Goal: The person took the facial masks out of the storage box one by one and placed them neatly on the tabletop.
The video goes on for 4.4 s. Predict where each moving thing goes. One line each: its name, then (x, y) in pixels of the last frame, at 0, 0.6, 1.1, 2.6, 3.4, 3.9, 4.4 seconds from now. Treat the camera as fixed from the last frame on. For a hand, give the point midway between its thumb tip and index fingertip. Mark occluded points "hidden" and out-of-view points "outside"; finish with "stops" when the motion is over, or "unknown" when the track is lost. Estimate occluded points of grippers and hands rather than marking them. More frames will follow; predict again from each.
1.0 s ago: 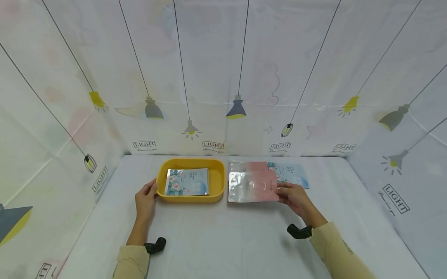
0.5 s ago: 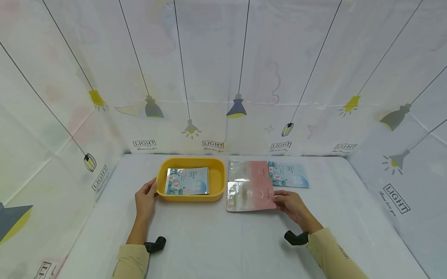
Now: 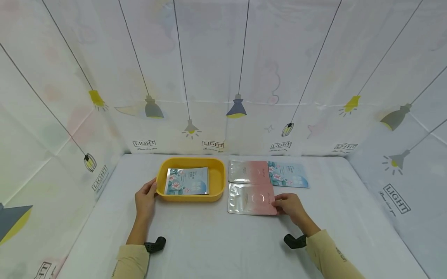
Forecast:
right hand: (277, 200) (280, 199) (275, 192) (255, 167) (232, 160) (220, 163) (210, 170)

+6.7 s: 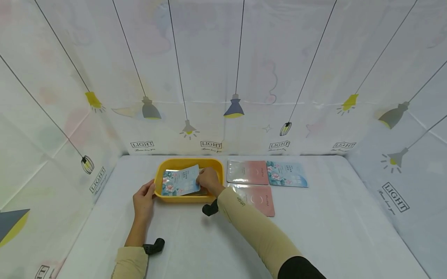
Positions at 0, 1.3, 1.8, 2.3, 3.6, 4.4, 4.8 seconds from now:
blue floral facial mask packet: (182, 181) (187, 178) (191, 175) (196, 171) (227, 166) (260, 171) (277, 178)
right hand: (204, 178) (206, 172) (212, 169) (219, 166) (251, 162) (285, 167) (301, 175)

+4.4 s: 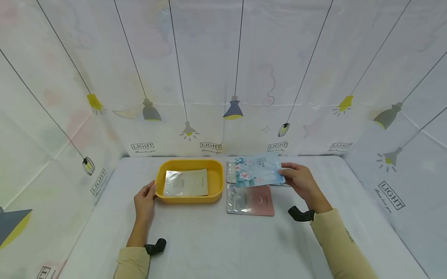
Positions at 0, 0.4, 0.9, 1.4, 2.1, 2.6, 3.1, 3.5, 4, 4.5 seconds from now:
blue floral facial mask packet: (259, 170) (276, 177) (288, 188) (293, 196) (292, 200) stops
right hand: (284, 167) (299, 174) (310, 184) (314, 195) (316, 199) (317, 204) (315, 199) (306, 194) (294, 184) (276, 170)

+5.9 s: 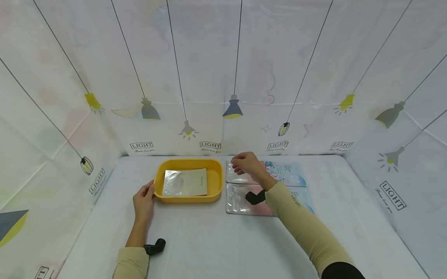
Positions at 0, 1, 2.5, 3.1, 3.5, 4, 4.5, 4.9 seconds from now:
cream and silver facial mask packet: (185, 182) (185, 182) (182, 181) (188, 177) (194, 173) (203, 170) (218, 170) (233, 175)
right hand: (236, 160) (208, 183) (205, 177) (211, 172) (218, 169) (228, 167) (243, 169) (259, 175)

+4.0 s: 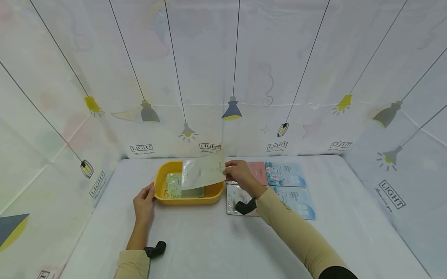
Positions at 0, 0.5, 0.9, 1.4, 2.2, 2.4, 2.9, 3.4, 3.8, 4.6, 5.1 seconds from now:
cream and silver facial mask packet: (203, 171) (218, 172) (233, 176) (249, 188) (251, 222) (252, 227) stops
right hand: (228, 168) (242, 170) (259, 175) (274, 187) (277, 221) (278, 227) (279, 232) (279, 219) (269, 198) (247, 175) (228, 171)

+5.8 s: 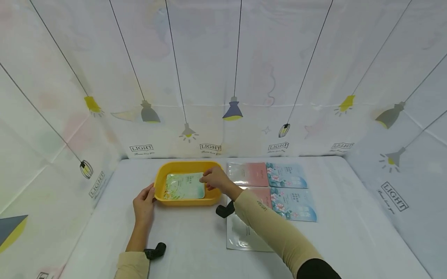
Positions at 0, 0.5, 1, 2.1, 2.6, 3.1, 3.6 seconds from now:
green floral facial mask packet: (185, 186) (185, 186) (184, 186) (179, 183) (183, 181) (188, 177) (195, 172)
right hand: (208, 178) (204, 187) (203, 187) (198, 181) (203, 177) (208, 172) (217, 167)

